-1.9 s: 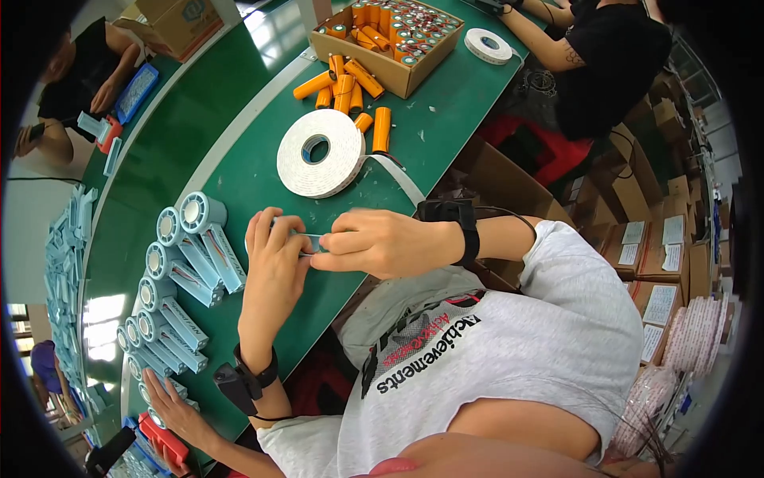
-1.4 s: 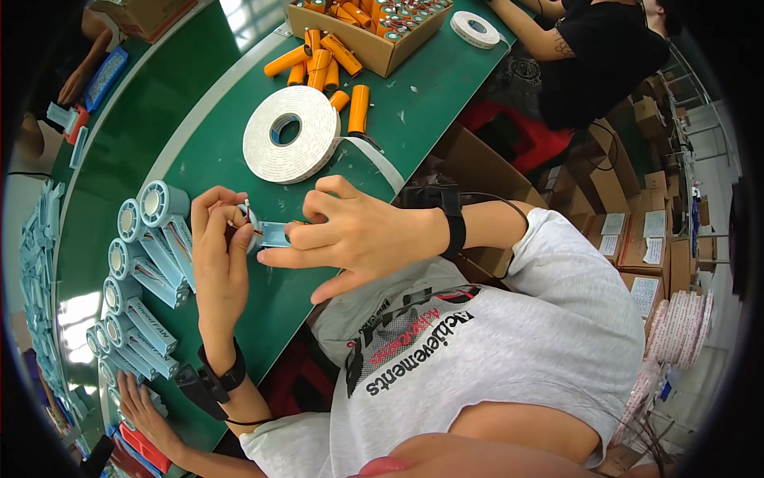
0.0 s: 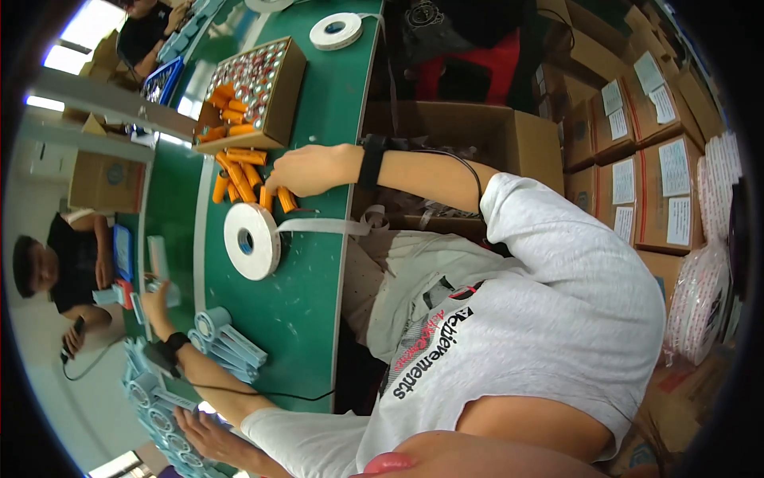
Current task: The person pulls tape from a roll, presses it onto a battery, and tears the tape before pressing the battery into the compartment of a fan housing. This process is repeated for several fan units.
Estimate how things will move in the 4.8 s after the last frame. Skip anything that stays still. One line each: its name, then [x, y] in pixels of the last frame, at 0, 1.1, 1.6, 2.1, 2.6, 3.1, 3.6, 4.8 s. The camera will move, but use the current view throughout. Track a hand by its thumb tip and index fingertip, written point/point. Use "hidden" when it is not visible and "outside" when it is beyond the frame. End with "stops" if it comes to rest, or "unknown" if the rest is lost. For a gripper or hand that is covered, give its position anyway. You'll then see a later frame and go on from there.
white foam tape roll: [251, 240] [219, 287] [238, 270] [273, 231] stops
light blue fan housing: [161, 272] [175, 248] [175, 248] [175, 248] [175, 248] [175, 248] [175, 248] hidden
light blue fan housing: hidden [262, 367] [262, 367] [269, 357] [275, 348] [271, 350] [260, 354] [181, 303]
orange battery: [266, 197] [356, 202] [246, 232] [240, 216] [273, 292] hidden hidden [181, 282]
left hand: [193, 419]/[185, 414] [209, 288]/[185, 287] [225, 274]/[194, 274] [242, 291]/[185, 291] [278, 346]/[252, 333] [295, 340]/[281, 335] [274, 343]/[271, 350] [180, 334]/[157, 314]
right hand: [294, 184]/[276, 188] [349, 232]/[349, 223] [209, 231]/[217, 233] [217, 209]/[213, 210] [275, 287]/[263, 275] [292, 342]/[283, 342] [289, 340]/[272, 343] [258, 183]/[253, 173]

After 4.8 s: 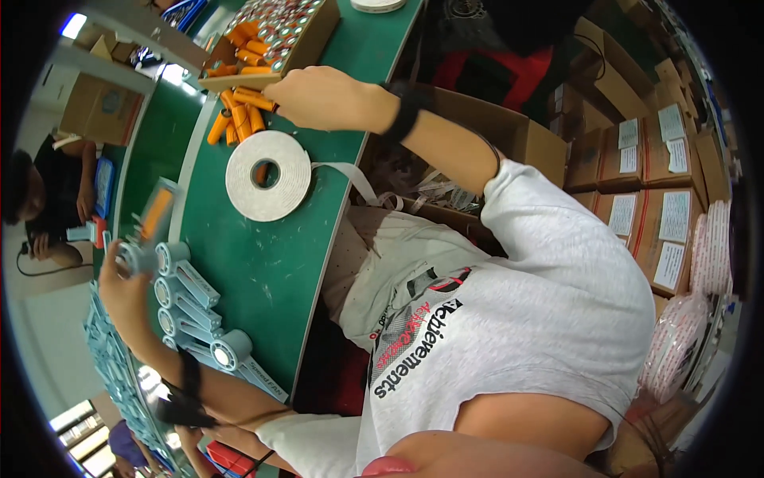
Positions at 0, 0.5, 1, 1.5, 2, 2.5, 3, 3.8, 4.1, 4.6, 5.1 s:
white foam tape roll: [267, 176] [267, 176] [213, 214] [225, 277] [188, 288] [214, 269] [254, 237] [238, 175] stops
light blue fan housing: [148, 232] [147, 175] [147, 175] [147, 175] [147, 175] [147, 175] [147, 175] [147, 175] [147, 175] [147, 175] hidden
light blue fan housing: [243, 361] [243, 361] [243, 361] [243, 361] [243, 361] [243, 361] [243, 361] [268, 317] [262, 304] [241, 312] [237, 316]
orange battery: [155, 212] [150, 200] [144, 186] [137, 166] [137, 166] [137, 166] [137, 166] hidden hidden hidden hidden
orange battery: [254, 99] [284, 102] [320, 108] [283, 168] [320, 235] [209, 243] [308, 23] [282, 233] [281, 248] hidden hidden
left hand: [142, 274]/[121, 246] [176, 167]/[142, 164] [204, 217]/[179, 201] [219, 260]/[203, 250] [184, 286]/[162, 282] [198, 274]/[173, 275] [232, 235]/[199, 236] [245, 309]/[220, 301] [261, 317]/[241, 303] [259, 305]/[249, 301] [235, 303]/[234, 305]
right hand: [273, 112]/[270, 101] [251, 102]/[255, 95] [335, 110]/[321, 99] [266, 198]/[252, 180] [303, 276]/[308, 270] [196, 251]/[198, 248] outside [274, 245]/[247, 228] [290, 261]/[265, 254] [283, 304]/[257, 316] [268, 302]/[249, 305]

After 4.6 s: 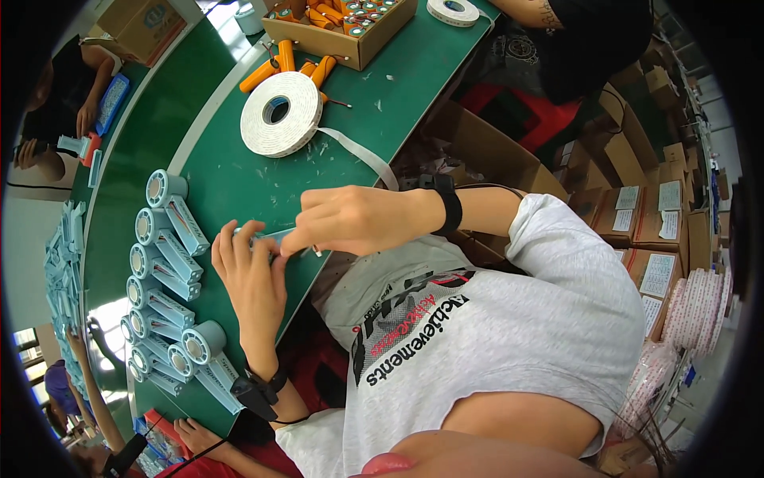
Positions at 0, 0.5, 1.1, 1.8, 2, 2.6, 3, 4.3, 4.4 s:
white foam tape roll: [281, 114] [281, 114] [281, 114] [281, 114] [281, 114] [281, 114] [281, 114] [247, 195] [246, 196]
light blue fan housing: [270, 243] [260, 249] [251, 243] [245, 230] [241, 235] [306, 177] [171, 87] outside outside
orange battery: hidden hidden hidden [270, 229] [266, 235] [342, 158] [174, 66] outside outside
orange battery: [322, 71] [322, 71] [322, 71] [322, 71] [322, 71] [322, 71] hidden [360, 103] [358, 125]
left hand: [272, 251]/[263, 243] [246, 240]/[244, 242] [244, 242]/[243, 244] [245, 239]/[244, 241] [248, 240]/[247, 242] [257, 253]/[252, 211] [162, 122]/[144, 115] [241, 186]/[221, 157] [240, 185]/[219, 157]
right hand: [318, 249]/[289, 253] [288, 248]/[267, 244] [307, 245]/[278, 217] [295, 244]/[276, 231] [289, 246]/[270, 231] [304, 139]/[286, 130] [339, 71]/[327, 58] [392, 74]/[360, 77] [380, 99]/[349, 100]

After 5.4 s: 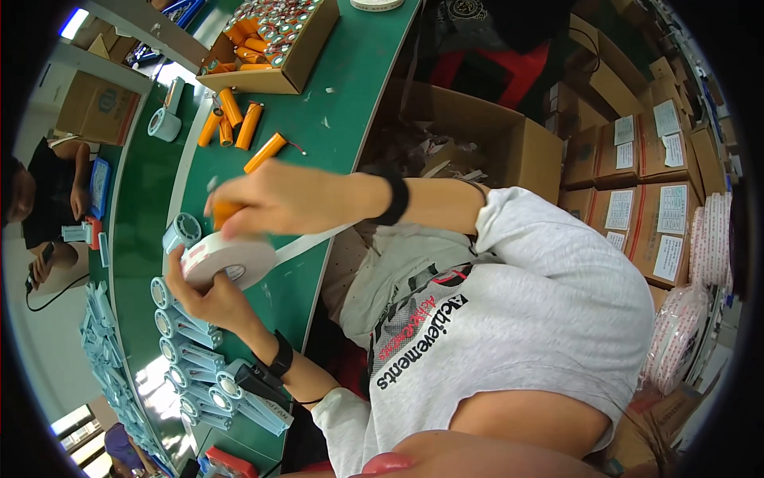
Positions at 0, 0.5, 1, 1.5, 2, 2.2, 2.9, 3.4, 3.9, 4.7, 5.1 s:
white foam tape roll: [228, 262] [248, 234] stops
light blue fan housing: [184, 237] [184, 237] [208, 303] [256, 355] [235, 332] [240, 332] [224, 343] [227, 339] [98, 232] [137, 157] [137, 157]
orange battery: [230, 212] [244, 34] [305, 219] [276, 303] [268, 294] [244, 313] hidden hidden [102, 212] hidden hidden
left hand: [205, 270]/[173, 249] [228, 219]/[200, 187] [175, 300]/[171, 297] [267, 367]/[236, 329] [242, 341]/[211, 323] [252, 341]/[232, 327] [219, 334]/[214, 332] [218, 342]/[202, 333] [102, 265]/[85, 248] [251, 206]/[221, 188] [230, 231]/[205, 208]
right hand: [225, 227]/[216, 213] outside [277, 224]/[234, 189] [252, 322]/[205, 311] [241, 317]/[203, 308] [233, 332]/[206, 331] [252, 341]/[232, 344] [274, 335]/[246, 321] [145, 291]/[143, 297] [208, 271]/[206, 277] [257, 161]/[249, 148]

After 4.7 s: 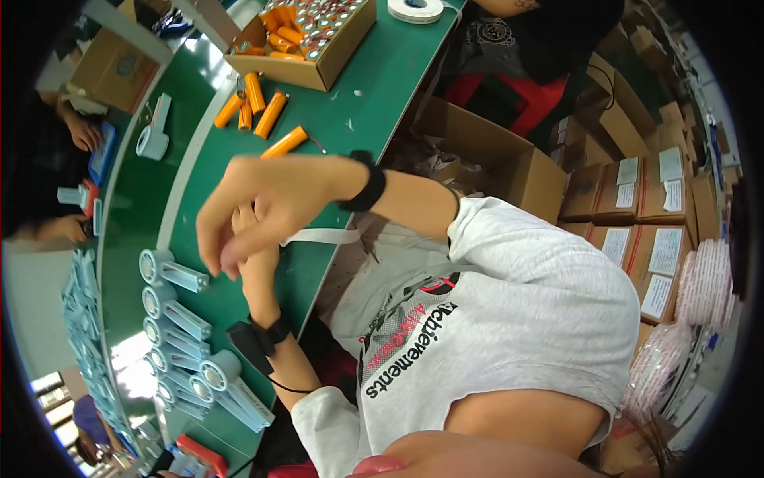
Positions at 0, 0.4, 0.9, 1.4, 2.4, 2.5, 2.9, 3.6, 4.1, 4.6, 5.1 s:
white foam tape roll: [258, 224] [257, 223] [237, 264] [262, 266] [215, 247] [220, 247] [237, 257] [289, 308] [289, 295] [258, 244] [234, 248]
orange battery: [284, 145] [277, 156] [250, 97] [334, 8] [391, 179] [406, 159] [380, 158] [381, 163] [381, 159] [351, 162] [275, 190]
left hand: [265, 201]/[235, 178] [240, 224]/[216, 197] [235, 247]/[215, 231] [268, 246]/[245, 227] [199, 263]/[165, 255] [205, 264]/[171, 252] [213, 274]/[181, 263] [252, 301]/[208, 309] [243, 291]/[208, 295] [229, 268]/[200, 252] [217, 256]/[182, 230]
right hand: [228, 264]/[224, 270] [277, 156]/[271, 141] [286, 84]/[274, 92] [380, 61]/[318, 59] [360, 188]/[351, 190] [372, 164]/[359, 168] [338, 177]/[325, 169] [333, 181]/[323, 174] [332, 182]/[325, 170] [305, 176]/[290, 177] [254, 182]/[238, 181]

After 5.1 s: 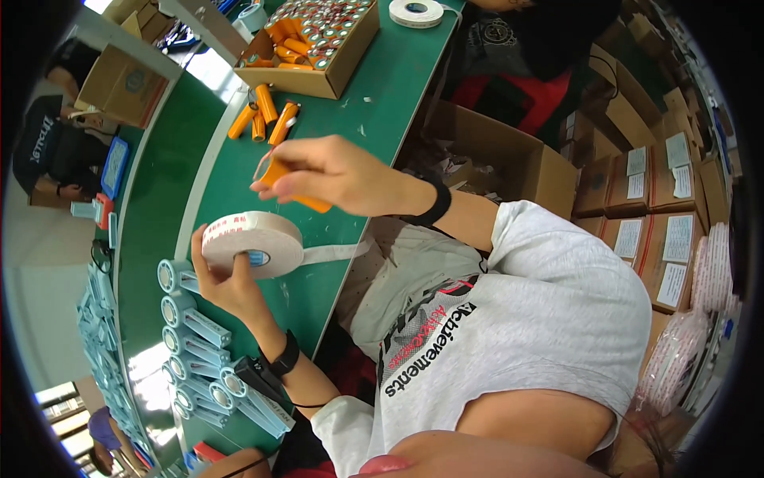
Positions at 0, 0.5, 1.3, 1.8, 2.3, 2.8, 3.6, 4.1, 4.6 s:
white foam tape roll: [252, 245] [264, 230] [269, 185] [269, 193] stops
light blue fan housing: [181, 278] [181, 278] [181, 278] [181, 278] [190, 276] [255, 268] [270, 266] stops
orange battery: [295, 186] [298, 144] [517, 37] [494, 51] [487, 45] [407, 165] [344, 249] [269, 266] [266, 273]
left hand: [237, 250]/[203, 224] [259, 235]/[217, 212] [267, 180]/[231, 162] [442, 187]/[429, 157] [190, 245]/[163, 231] [239, 261]/[217, 257] [278, 292]/[259, 277] [272, 281]/[255, 279] [268, 287]/[255, 285]
right hand: [280, 172]/[263, 173] [291, 104]/[270, 116] [544, 2]/outside [500, 19]/[494, 2] [501, 29]/[490, 14] [405, 182]/[390, 164] [332, 253]/[317, 249] [272, 272]/[263, 267] [276, 281]/[267, 277]

